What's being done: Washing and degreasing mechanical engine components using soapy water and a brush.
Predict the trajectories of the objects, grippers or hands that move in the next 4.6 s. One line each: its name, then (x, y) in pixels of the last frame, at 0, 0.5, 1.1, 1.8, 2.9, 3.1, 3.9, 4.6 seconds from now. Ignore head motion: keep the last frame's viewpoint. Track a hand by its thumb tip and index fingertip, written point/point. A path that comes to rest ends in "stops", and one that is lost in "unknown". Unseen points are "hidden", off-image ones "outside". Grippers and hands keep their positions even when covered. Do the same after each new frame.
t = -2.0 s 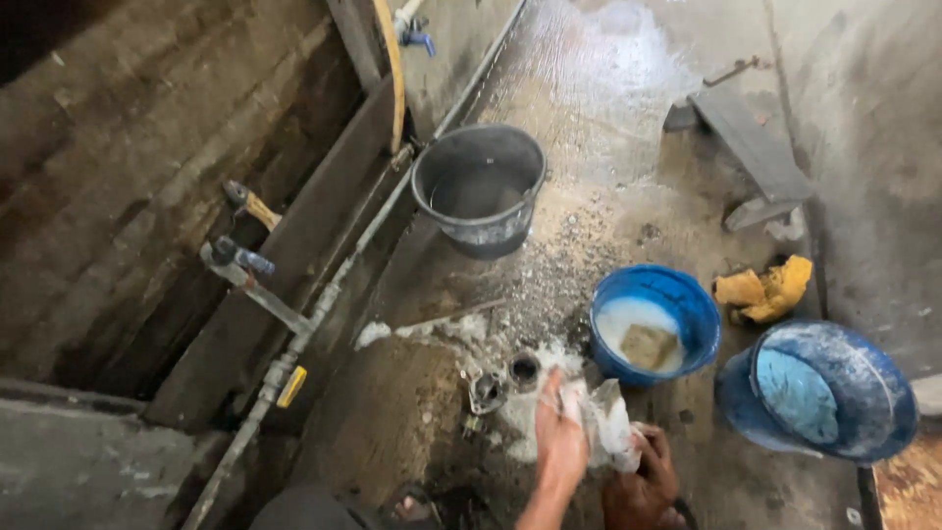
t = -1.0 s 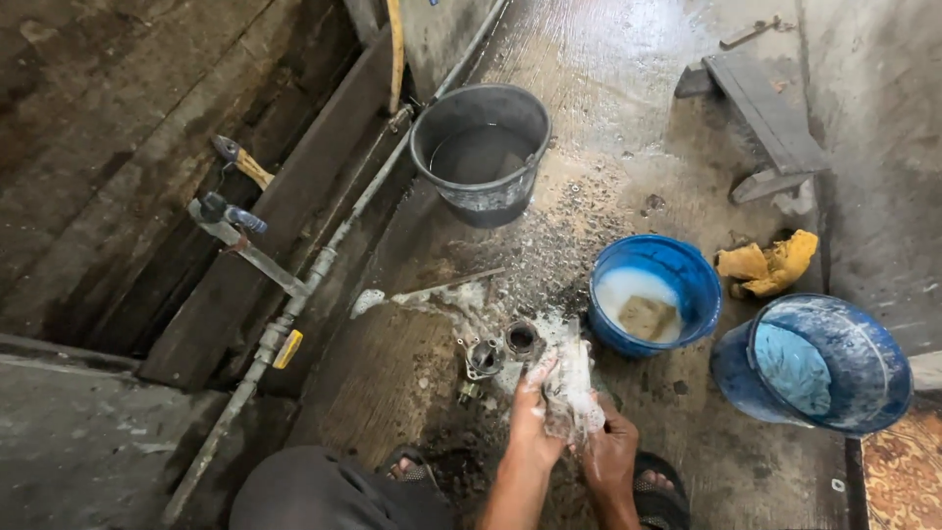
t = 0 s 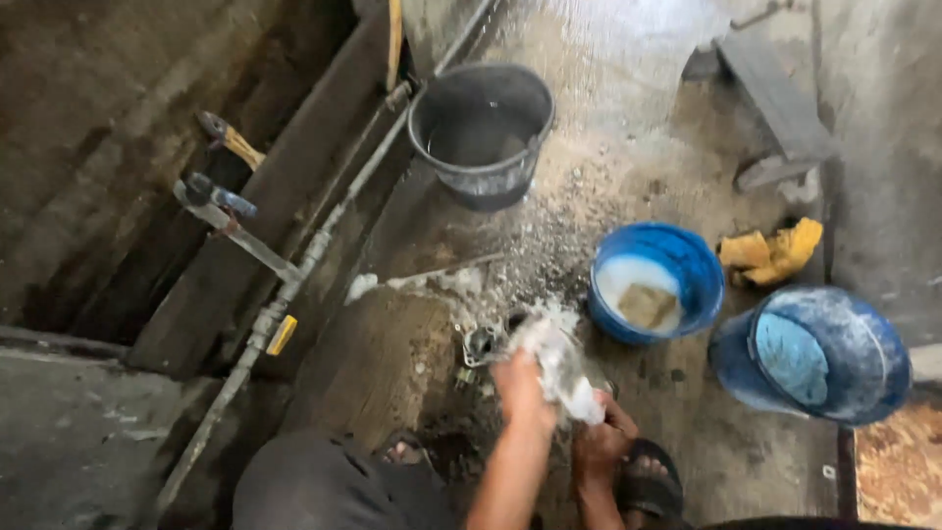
soapy silver metal engine part: (548, 358) (536, 365) (532, 365) (511, 362) (521, 376) (508, 365) (517, 370) (501, 367)
foamy wooden scrub brush: (578, 395) (578, 406) (556, 403) (560, 394) (571, 402) (585, 399) (575, 384) (581, 379)
left hand: (540, 343)/(539, 338) (534, 341)/(532, 335) (519, 339)/(519, 343) (510, 338)/(511, 334) (512, 343)/(517, 338) (502, 338)/(510, 337) (518, 339)/(525, 333) (488, 332)/(501, 327)
right hand: (590, 415)/(594, 409) (598, 399)/(595, 391) (581, 394)/(591, 381) (574, 391)/(589, 383) (588, 389)/(586, 386) (589, 397)/(599, 392) (586, 379)/(595, 373) (594, 383)/(603, 377)

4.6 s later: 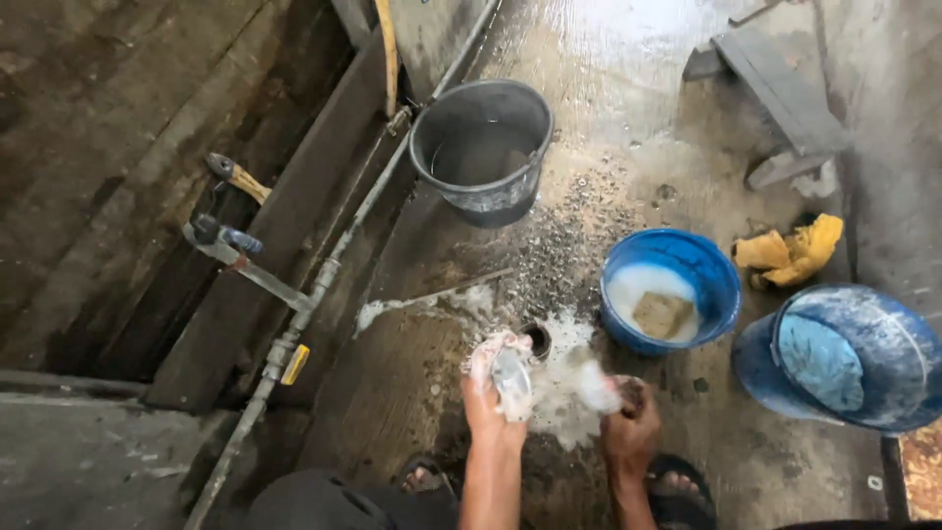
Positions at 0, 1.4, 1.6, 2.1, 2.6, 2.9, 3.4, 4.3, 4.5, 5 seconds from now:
soapy silver metal engine part: (509, 377) (568, 394) (570, 394) (572, 392) (525, 364) (508, 370) (521, 364) (538, 366) (542, 356) (541, 356)
foamy wooden scrub brush: (593, 384) (604, 399) (608, 403) (609, 405) (670, 353) (643, 292) (638, 300) (592, 399) (598, 378) (597, 381)
left hand: (494, 342)/(508, 336) (546, 356)/(563, 359) (543, 370)/(559, 369) (551, 363)/(566, 371) (502, 332)/(514, 341) (476, 336)/(502, 335) (506, 335)/(515, 333) (551, 357)/(531, 344) stops
right hand: (607, 388)/(616, 381) (618, 395)/(608, 397) (624, 392)/(612, 396) (622, 392)/(611, 400) (671, 382)/(671, 382) (666, 308)/(663, 302) (672, 329)/(672, 320) (612, 405)/(612, 387) stops

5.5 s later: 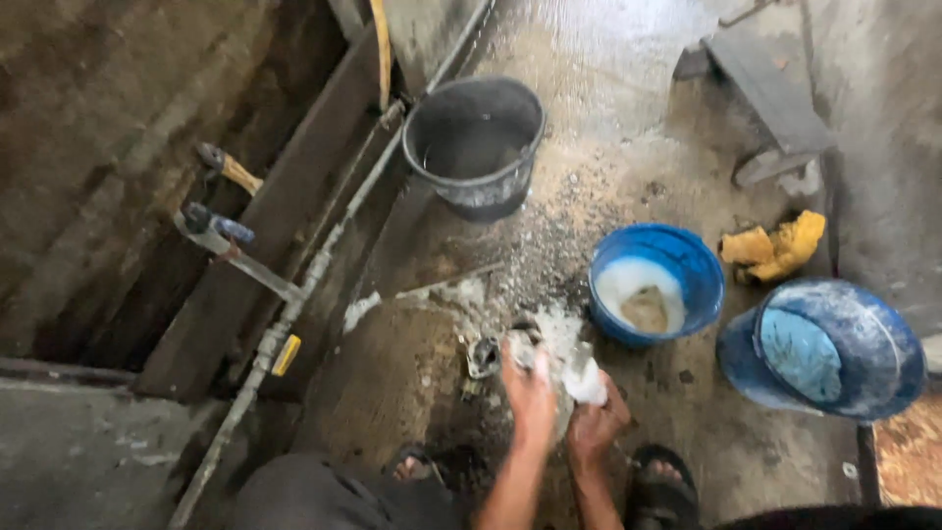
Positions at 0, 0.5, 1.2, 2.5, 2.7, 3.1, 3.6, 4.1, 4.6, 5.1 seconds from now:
soapy silver metal engine part: (527, 353) (543, 381) (529, 368) (536, 372) (532, 368) (536, 364) (547, 372) (544, 359) (551, 363) (540, 360)
foamy wooden scrub brush: (583, 374) (589, 385) (571, 389) (589, 393) (573, 415) (587, 407) (587, 395) (583, 396) (583, 397) (604, 395)
left hand: (539, 355)/(512, 340) (523, 343)/(537, 347) (510, 336)/(514, 332) (517, 346)/(516, 347) (514, 355)/(515, 341) (518, 354)/(520, 340) (524, 350)/(552, 337) (523, 341)/(509, 327) (530, 343)/(523, 326) (528, 342)/(506, 325)
right hand: (595, 389)/(587, 379) (608, 394)/(599, 378) (591, 404)/(589, 389) (595, 404)/(593, 390) (587, 414)/(584, 402) (602, 402)/(593, 397) (598, 394)/(577, 397) (603, 405)/(602, 391) (608, 391)/(606, 384) (619, 394)/(612, 389)

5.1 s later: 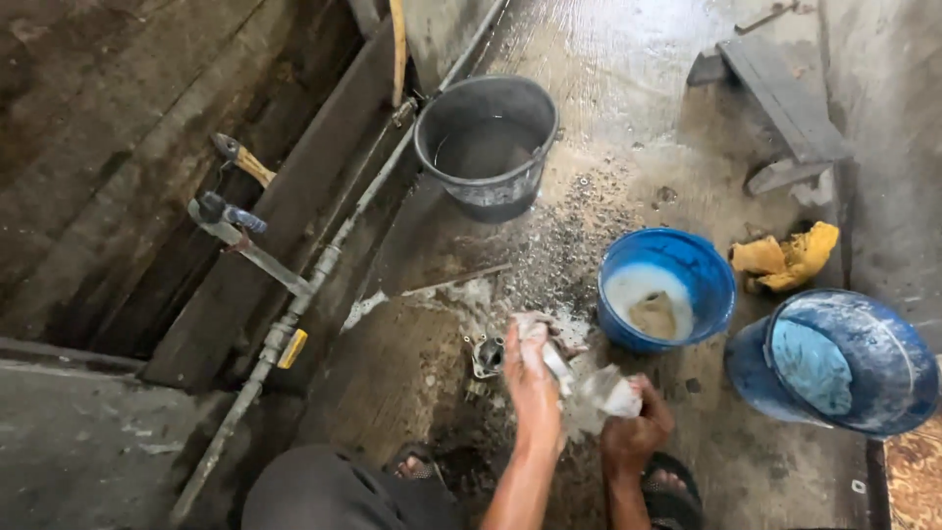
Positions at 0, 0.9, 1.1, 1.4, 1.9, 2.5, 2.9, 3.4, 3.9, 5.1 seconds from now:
soapy silver metal engine part: (549, 353) (540, 341) (544, 345) (542, 341) (567, 382) (558, 382) (563, 381) (537, 350) (536, 343) (544, 362)
foamy wooden scrub brush: (611, 392) (624, 373) (623, 381) (624, 380) (587, 427) (567, 431) (579, 425) (651, 358) (607, 354) (658, 283)
left hand: (538, 334)/(515, 317) (515, 330)/(491, 319) (538, 331)/(498, 319) (540, 334)/(501, 317) (569, 360)/(546, 324) (560, 352)/(536, 322) (564, 354)/(539, 319) (526, 324)/(536, 317) (507, 315)/(549, 315) (524, 342)/(546, 344)
right hand: (626, 391)/(619, 386) (628, 382)/(621, 397) (635, 377)/(626, 388) (631, 390)/(623, 399) (614, 407)/(635, 393) (625, 420)/(637, 394) (626, 406)/(638, 384) (670, 382)/(663, 381) (630, 417)/(622, 384) (670, 312)/(672, 308)

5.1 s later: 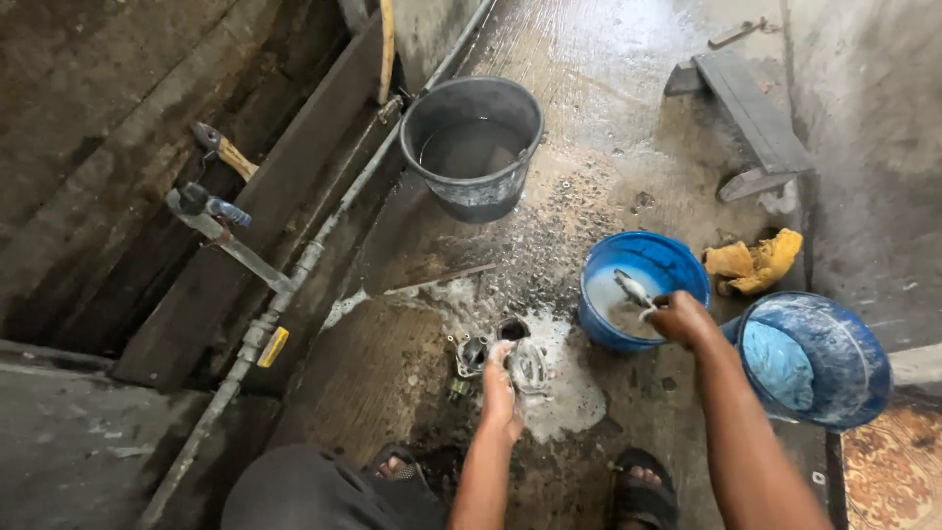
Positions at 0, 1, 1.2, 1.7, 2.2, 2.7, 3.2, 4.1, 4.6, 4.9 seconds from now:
soapy silver metal engine part: (527, 368) (539, 364) (530, 363) (535, 350) (543, 352) (535, 349) (545, 362) (538, 345) (531, 345) (530, 340)
foamy wooden scrub brush: (636, 291) (578, 361) (573, 355) (583, 384) (589, 351) (585, 376) (596, 361) (595, 353) (584, 391) (583, 359)
left hand: (508, 348)/(529, 350) (519, 339)/(547, 347) (510, 339)/(533, 339) (519, 350)/(534, 339) (525, 339)/(535, 329) (519, 334)/(523, 330) (538, 346)/(544, 326) (536, 342)/(524, 324) (531, 337)/(522, 318) (531, 332)/(521, 318)
right hand: (647, 320)/(648, 316) (660, 386)/(615, 353) (671, 408)/(611, 357) (636, 413)/(615, 371) (672, 408)/(625, 361) (670, 423)/(631, 368) (693, 408)/(626, 363) (678, 422)/(629, 367) (656, 432)/(619, 379) (650, 420)/(620, 366)

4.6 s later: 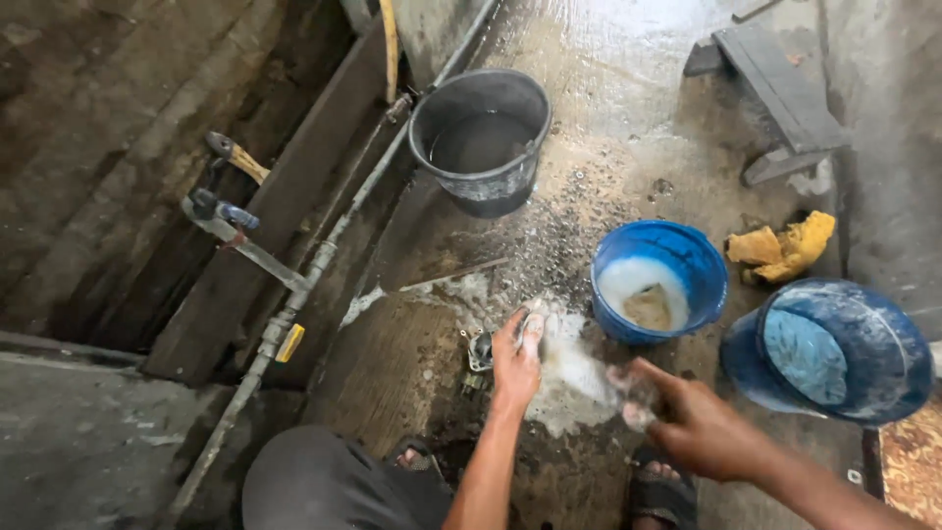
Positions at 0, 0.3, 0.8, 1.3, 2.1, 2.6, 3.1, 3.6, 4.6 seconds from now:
soapy silver metal engine part: (534, 330) (534, 325) (540, 333) (561, 363) (546, 337) (534, 332) (531, 328) stops
foamy wooden scrub brush: (586, 374) (583, 342) (586, 366) (605, 353) (591, 375) (588, 349) (572, 372) (575, 361) (572, 363)
left hand: (533, 322)/(526, 303) (533, 317)/(525, 303) (524, 321)/(519, 311) (544, 336)/(585, 325) (534, 339)/(537, 317) (528, 322)/(531, 308) (520, 325)/(522, 308) stops
right hand: (659, 414)/(622, 361) (651, 402)/(622, 348) (645, 404)/(618, 373) (696, 395)/(630, 358) (657, 419)/(627, 381) (653, 411)/(616, 364) (646, 423)/(607, 380) (651, 413)/(619, 382) (641, 417)/(597, 360)

